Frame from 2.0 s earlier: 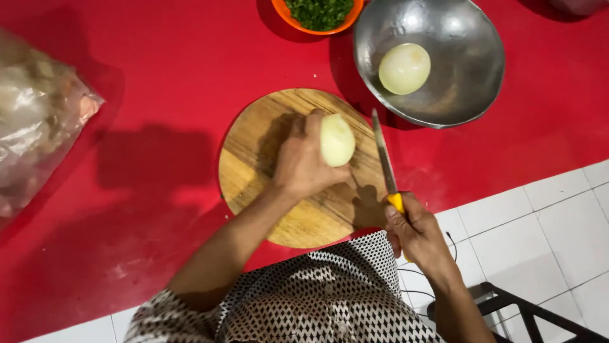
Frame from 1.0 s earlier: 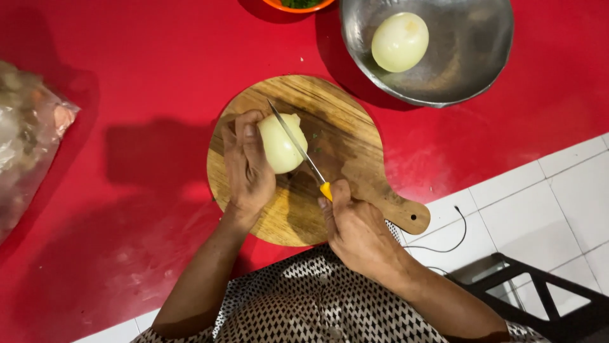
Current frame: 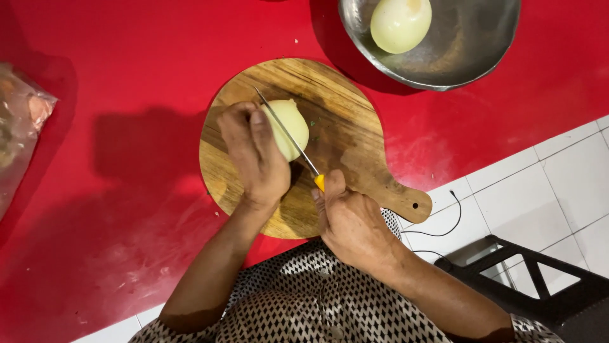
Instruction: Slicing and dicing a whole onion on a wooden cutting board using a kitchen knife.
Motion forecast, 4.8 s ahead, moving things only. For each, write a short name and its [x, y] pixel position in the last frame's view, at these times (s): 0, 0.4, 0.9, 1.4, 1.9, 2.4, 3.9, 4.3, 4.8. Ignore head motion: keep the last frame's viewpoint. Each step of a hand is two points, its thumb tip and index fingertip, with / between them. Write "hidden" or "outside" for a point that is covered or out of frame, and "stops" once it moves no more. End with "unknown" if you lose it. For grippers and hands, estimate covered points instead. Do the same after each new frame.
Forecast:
yellow-handled kitchen knife: [304, 155] [308, 154] [311, 153] [312, 156] [308, 152] [301, 157] [305, 158] [366, 199] [365, 101]
peeled white onion: [283, 130] [286, 126] [288, 122] [288, 126] [288, 125] [279, 126] [295, 121] [310, 116] [297, 116]
left hand: [255, 115]/[259, 106] [266, 105]/[261, 104] [268, 103]/[264, 101] [268, 106]/[269, 110] [266, 106]/[267, 118] [254, 109]/[256, 121] [290, 88]/[282, 90] [327, 65]/[301, 84] [299, 144]/[286, 83]
right hand: [315, 194]/[328, 193] [313, 190]/[329, 189] [311, 189]/[326, 189] [312, 193]/[326, 199] [311, 190]/[324, 201] [299, 183]/[316, 179] [322, 189]/[330, 180] [385, 225]/[391, 218] [351, 157]/[358, 148]

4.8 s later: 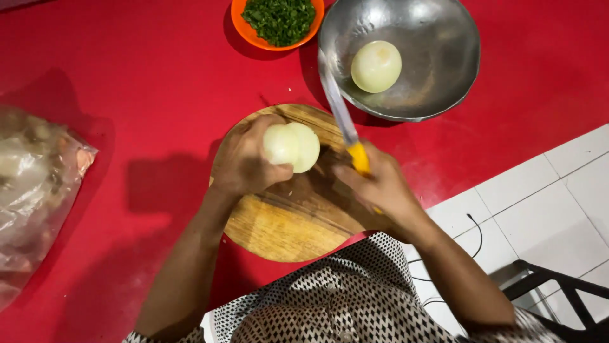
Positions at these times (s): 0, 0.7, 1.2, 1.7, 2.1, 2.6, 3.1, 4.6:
yellow-handled kitchen knife: [348, 131] [309, 87] [319, 125] [332, 183] [321, 211] [309, 220] [308, 222] [323, 195]
peeled white onion: [291, 147] [271, 184] [271, 184] [277, 196] [280, 191] [277, 194] [277, 192] [281, 199]
left hand: [294, 170]/[281, 121] [294, 142]/[279, 116] [263, 157]/[260, 139] [275, 213]/[271, 175] [287, 195]/[272, 184] [280, 211]/[264, 189] [276, 204]/[265, 188] [292, 216]/[267, 179]
right hand: [340, 178]/[347, 170] [308, 127]/[306, 117] [319, 146]/[332, 150] [345, 215]/[344, 204] [337, 246]/[341, 235] [327, 254]/[334, 244] [318, 258]/[329, 247] [340, 219]/[354, 219]

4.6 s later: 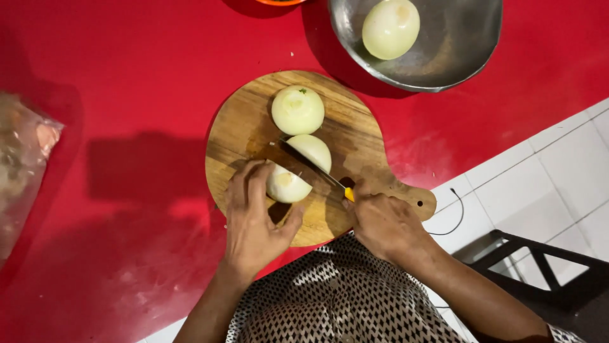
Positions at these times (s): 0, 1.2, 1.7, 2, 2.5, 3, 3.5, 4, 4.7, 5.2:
yellow-handled kitchen knife: [329, 178] [328, 194] [327, 188] [332, 187] [318, 195] [324, 191] [313, 197] stops
peeled white onion: [286, 184] [289, 171] [279, 183] [258, 181] [273, 184] [248, 191] [264, 187] [281, 179] stops
left hand: [300, 203]/[274, 163] [303, 183]/[284, 150] [294, 182]/[273, 162] [262, 194]/[246, 161] [278, 187]/[253, 168] [236, 204]/[234, 178] [273, 199]/[250, 172] [296, 192]/[278, 173] [292, 194]/[277, 168] [286, 192]/[274, 168]
right hand: [349, 204]/[362, 202] [342, 216]/[351, 215] [346, 214]/[353, 212] [350, 217]/[356, 213] [338, 227]/[344, 221] [342, 220]/[351, 220] [331, 227]/[339, 220] [333, 236]/[340, 229] [331, 235]/[341, 231] [327, 229]/[338, 222]

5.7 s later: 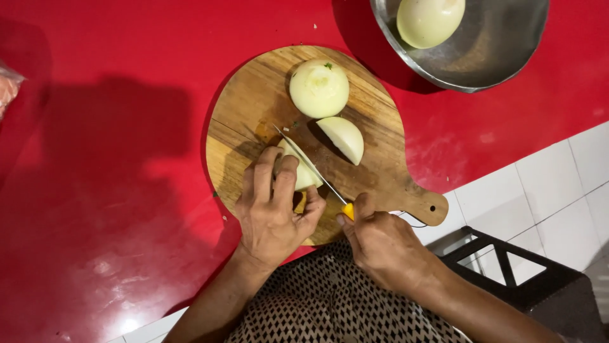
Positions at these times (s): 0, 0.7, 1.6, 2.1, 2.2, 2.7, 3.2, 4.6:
yellow-handled kitchen knife: [329, 187] [324, 185] [339, 190] [339, 193] [339, 195] [331, 186] [322, 183] [328, 186]
left hand: [306, 186]/[292, 161] [306, 179]/[289, 160] [304, 182]/[292, 164] [302, 181]/[292, 164] [300, 182]/[291, 162] [301, 181]/[293, 162] [301, 180]/[290, 163] [292, 179]/[282, 165]
right hand: [339, 221]/[357, 212] [348, 215]/[347, 209] [348, 231]/[363, 218] [351, 228]/[371, 213] [354, 227]/[371, 206] [342, 219]/[357, 210] [333, 213]/[345, 204] [343, 212]/[360, 192]

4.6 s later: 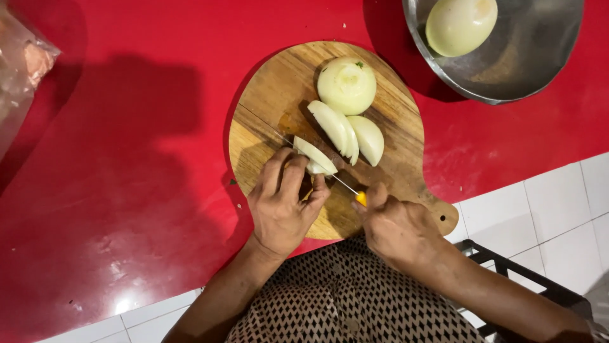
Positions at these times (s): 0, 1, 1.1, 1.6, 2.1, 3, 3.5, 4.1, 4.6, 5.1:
yellow-handled kitchen knife: [343, 183] [334, 183] [339, 189] [338, 196] [344, 188] [333, 188] [328, 182] [348, 168] [335, 193] [348, 175]
peeled white onion: [314, 158] [315, 169] [320, 167] [325, 163] [322, 163] [319, 161] [315, 162] [310, 163] [317, 161] [326, 163]
left hand: [314, 175]/[307, 162] [317, 170]/[302, 148] [322, 169]/[306, 151] [326, 166]/[312, 149] [322, 170]/[311, 151] [320, 167]/[311, 157] [315, 167]/[304, 154] [315, 171]/[306, 156] [321, 176]/[310, 160] [321, 172]/[312, 155]
right hand: [355, 209]/[373, 191] [356, 212]/[357, 208] [351, 221]/[363, 214] [354, 226]/[363, 220] [355, 218]/[366, 212] [341, 216]/[352, 216] [339, 216]/[351, 216] [368, 202]/[377, 200] [345, 226]/[361, 224] [356, 206]/[365, 188]

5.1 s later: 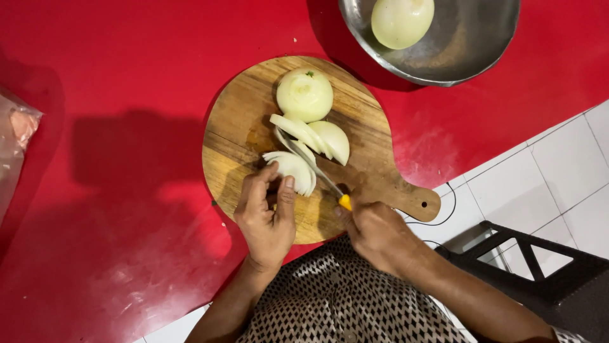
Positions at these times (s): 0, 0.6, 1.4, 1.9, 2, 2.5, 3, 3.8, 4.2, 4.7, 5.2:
yellow-handled kitchen knife: [326, 181] [327, 187] [312, 204] [304, 199] [309, 202] [302, 197] [315, 208] [311, 179] [365, 164] [365, 179] [362, 178]
peeled white onion: [291, 171] [282, 178] [281, 178] [273, 181] [270, 181] [269, 182] [255, 184] [248, 159] [236, 153] stops
left hand: [288, 180]/[277, 166] [286, 188]/[273, 173] [289, 189]/[273, 175] [285, 188]/[267, 172] [284, 188]/[267, 173] [281, 185]/[264, 170] [282, 186]/[261, 170] [240, 153]/[233, 133] [312, 186]/[284, 155] [286, 191]/[275, 160] [262, 183]/[265, 153]
right hand: [338, 210]/[348, 192] [337, 216]/[348, 216] [326, 237]/[337, 233] [314, 229]/[328, 232] [318, 233]/[332, 235] [306, 222]/[324, 220] [315, 237]/[340, 236] [325, 209]/[338, 210] [375, 197]/[381, 202] [374, 211]/[392, 220] [372, 211]/[387, 220]

